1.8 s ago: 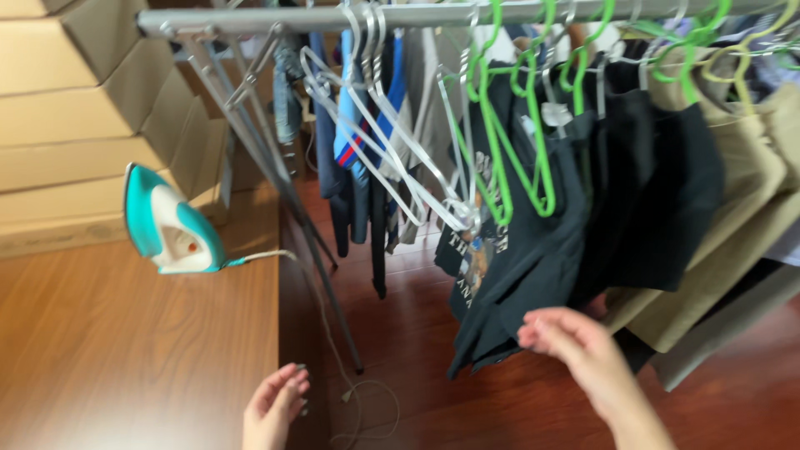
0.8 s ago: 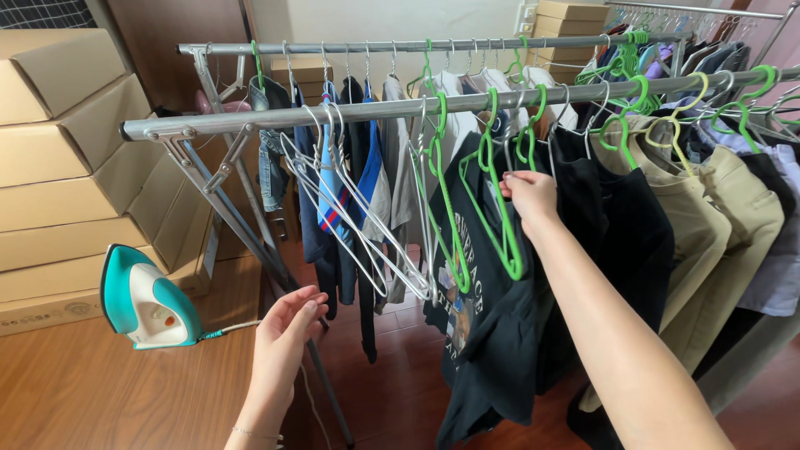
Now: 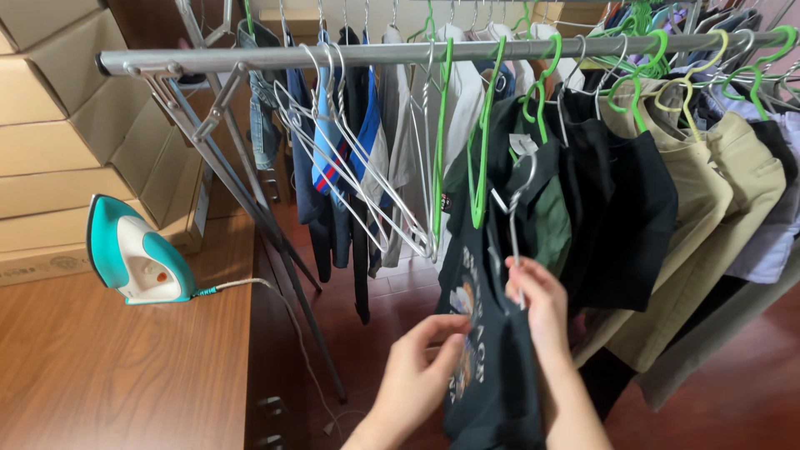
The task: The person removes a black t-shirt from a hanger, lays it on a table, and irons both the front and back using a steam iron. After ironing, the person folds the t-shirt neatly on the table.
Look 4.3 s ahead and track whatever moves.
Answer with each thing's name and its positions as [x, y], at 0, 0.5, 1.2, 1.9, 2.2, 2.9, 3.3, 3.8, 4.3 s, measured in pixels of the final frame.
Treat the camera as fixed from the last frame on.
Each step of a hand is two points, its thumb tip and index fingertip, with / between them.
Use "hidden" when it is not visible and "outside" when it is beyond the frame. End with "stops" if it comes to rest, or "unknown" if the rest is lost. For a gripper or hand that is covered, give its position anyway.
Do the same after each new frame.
black printed t-shirt: [494, 344] [459, 362] [424, 358] [361, 359] [339, 340] [332, 367] [335, 387] [362, 420] [368, 443]
silver wire hanger: [515, 238] [485, 311] [503, 343] [535, 199] [497, 170] [484, 182] [484, 182] [484, 182] hidden
left hand: [459, 337]/[469, 324] [492, 391]/[464, 406] [464, 397]/[441, 419] [358, 303]/[333, 335] [331, 297]/[309, 332] [286, 274]/[273, 318] [302, 310]/[309, 333] [321, 365]/[336, 385] outside
right hand: [514, 268]/[506, 264] [478, 330]/[476, 330] [474, 318]/[475, 325] [512, 151]/[515, 176] [483, 116]/[497, 144] [509, 151]/[510, 136] [342, 379]/[341, 350] [359, 371]/[337, 361] [342, 396]/[331, 401]

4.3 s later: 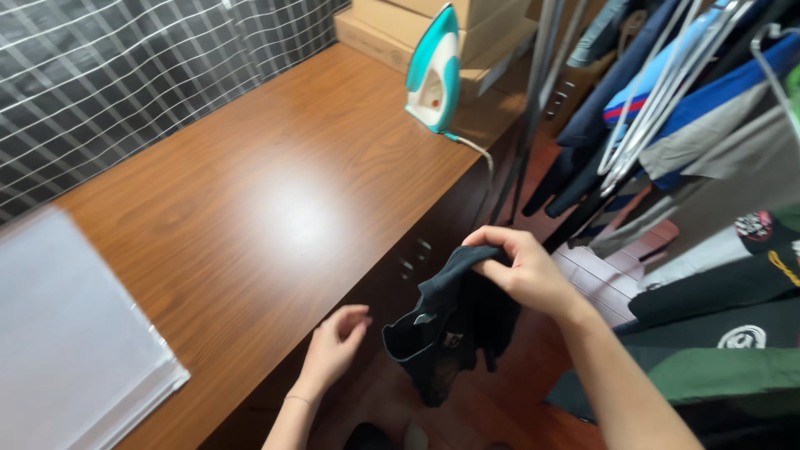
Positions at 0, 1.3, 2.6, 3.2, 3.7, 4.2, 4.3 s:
black printed t-shirt: [452, 323] outside [264, 267] [248, 239] [247, 243] [262, 256] [263, 258]
left hand: [362, 327]/[369, 312] outside outside/[23, 287] [44, 219]/[48, 236] [32, 302]/[38, 319] [42, 337]/[73, 360] [35, 332]/[72, 343]
right hand: [471, 260]/[461, 256] [464, 289]/[441, 280] [303, 105]/[285, 98] [244, 115]/[260, 116] [313, 151]/[312, 137] [335, 135]/[344, 138] [336, 126]/[345, 132]

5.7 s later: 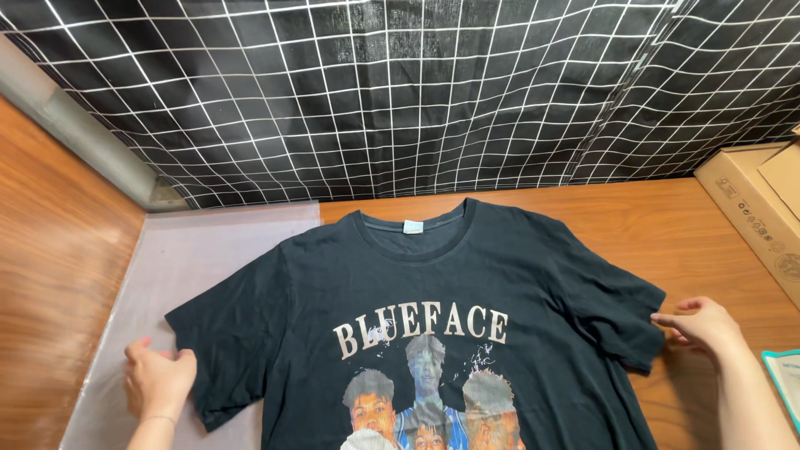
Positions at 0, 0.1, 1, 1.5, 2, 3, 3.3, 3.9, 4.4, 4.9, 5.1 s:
teal and white steam iron: [786, 381] [786, 381] [786, 381] [786, 381] [786, 381] outside outside outside outside [217, 385] [218, 371]
left hand: [180, 354]/[144, 344] [192, 343]/[156, 326] [313, 299]/[290, 271] [332, 303]/[312, 277] [387, 399]/[378, 359] [366, 396]/[355, 357] [365, 398]/[354, 358] [364, 399]/[352, 361] [208, 368]/[216, 346] [192, 371]/[184, 341] [197, 369]/[188, 337]
right hand: [651, 318]/[678, 310] [653, 288]/[683, 289] [587, 244]/[595, 223] [560, 264]/[574, 250] [457, 383]/[458, 352] outside outside outside outside [193, 349]/[216, 369] [198, 338]/[219, 353]

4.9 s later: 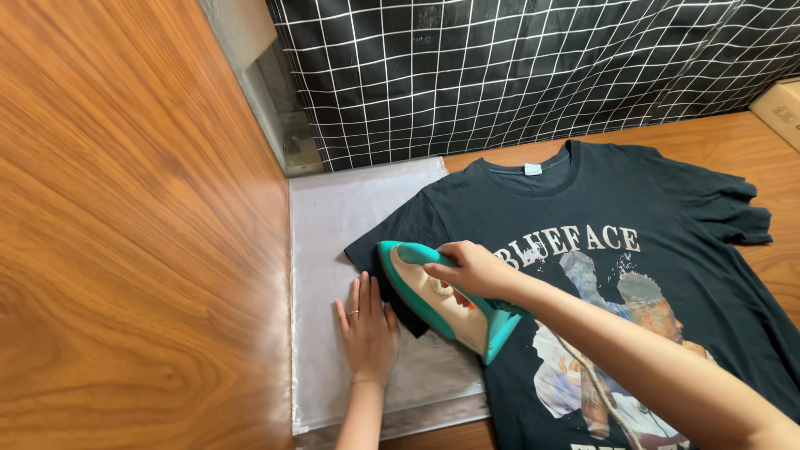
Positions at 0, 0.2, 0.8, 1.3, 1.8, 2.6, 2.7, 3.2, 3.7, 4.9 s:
teal and white steam iron: [444, 297] [434, 290] [473, 256] [485, 259] [585, 238] [631, 216] [610, 223] [534, 241] [524, 241] [741, 211]
left hand: [385, 305]/[374, 280] [384, 304]/[371, 278] [384, 307]/[371, 280] [463, 234]/[465, 242] [573, 228]/[570, 233] [638, 201]/[630, 206] [614, 209]/[609, 215] [512, 207]/[507, 215] [469, 310]/[453, 289] [467, 306]/[452, 287]
right hand: [425, 268]/[449, 281] [416, 263]/[439, 273] [508, 215]/[497, 222] [672, 242]/[674, 232] [680, 231]/[681, 209] [680, 225]/[679, 208] [680, 225]/[678, 208] [677, 227]/[679, 205] [544, 236]/[527, 215] [757, 199]/[771, 210]

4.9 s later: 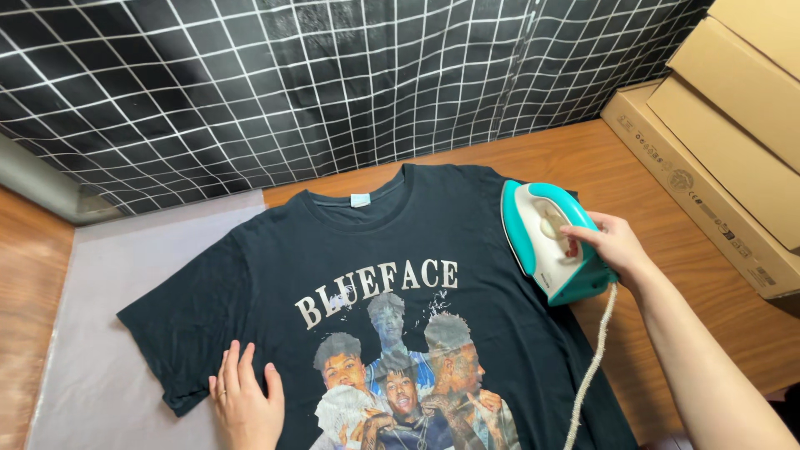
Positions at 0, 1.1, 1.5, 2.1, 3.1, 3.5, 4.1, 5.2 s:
teal and white steam iron: [554, 241] [578, 372] [570, 383] [566, 381] outside outside outside outside
left hand: [267, 368]/[251, 347] [268, 366]/[254, 343] [335, 390]/[324, 352] [634, 389]/[591, 375] outside outside outside outside
right hand: [562, 230]/[574, 242] [604, 364]/[593, 351] [640, 365]/[607, 353] [611, 379]/[598, 367] [600, 377]/[595, 368] [586, 375]/[588, 368] outside outside

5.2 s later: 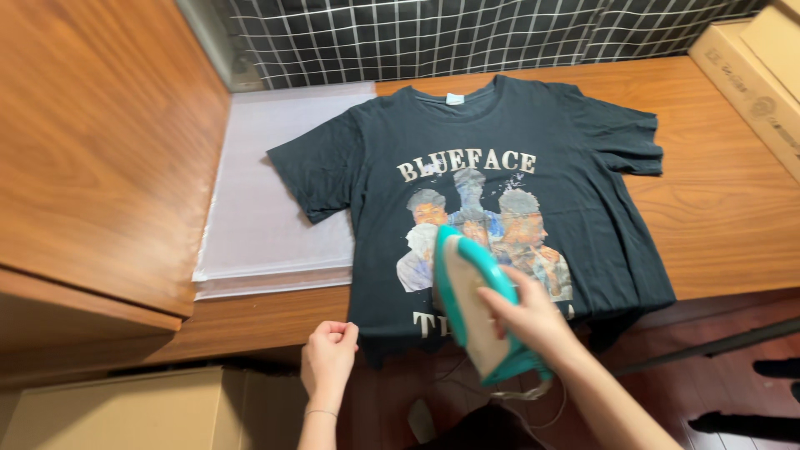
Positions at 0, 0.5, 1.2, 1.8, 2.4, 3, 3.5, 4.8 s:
black printed t-shirt: [472, 206] [472, 206] [472, 206] [472, 206] [472, 206] [477, 224] [485, 195] [509, 171]
teal and white steam iron: [485, 304] [684, 287] [759, 197] outside [787, 258] stops
left hand: [350, 328]/[353, 334] [352, 323]/[356, 341] [391, 244]/[388, 229] [396, 234]/[382, 217] [434, 252]/[428, 216] [442, 239]/[431, 210] [453, 189]/[442, 161] [456, 250]/[447, 222]
right hand: [482, 292]/[478, 278] [685, 268]/[698, 274] [763, 211]/[783, 228] [782, 229]/[773, 239] [697, 246]/[726, 246] [580, 227]/[589, 203] [580, 171]/[589, 151] [607, 228]/[610, 211]

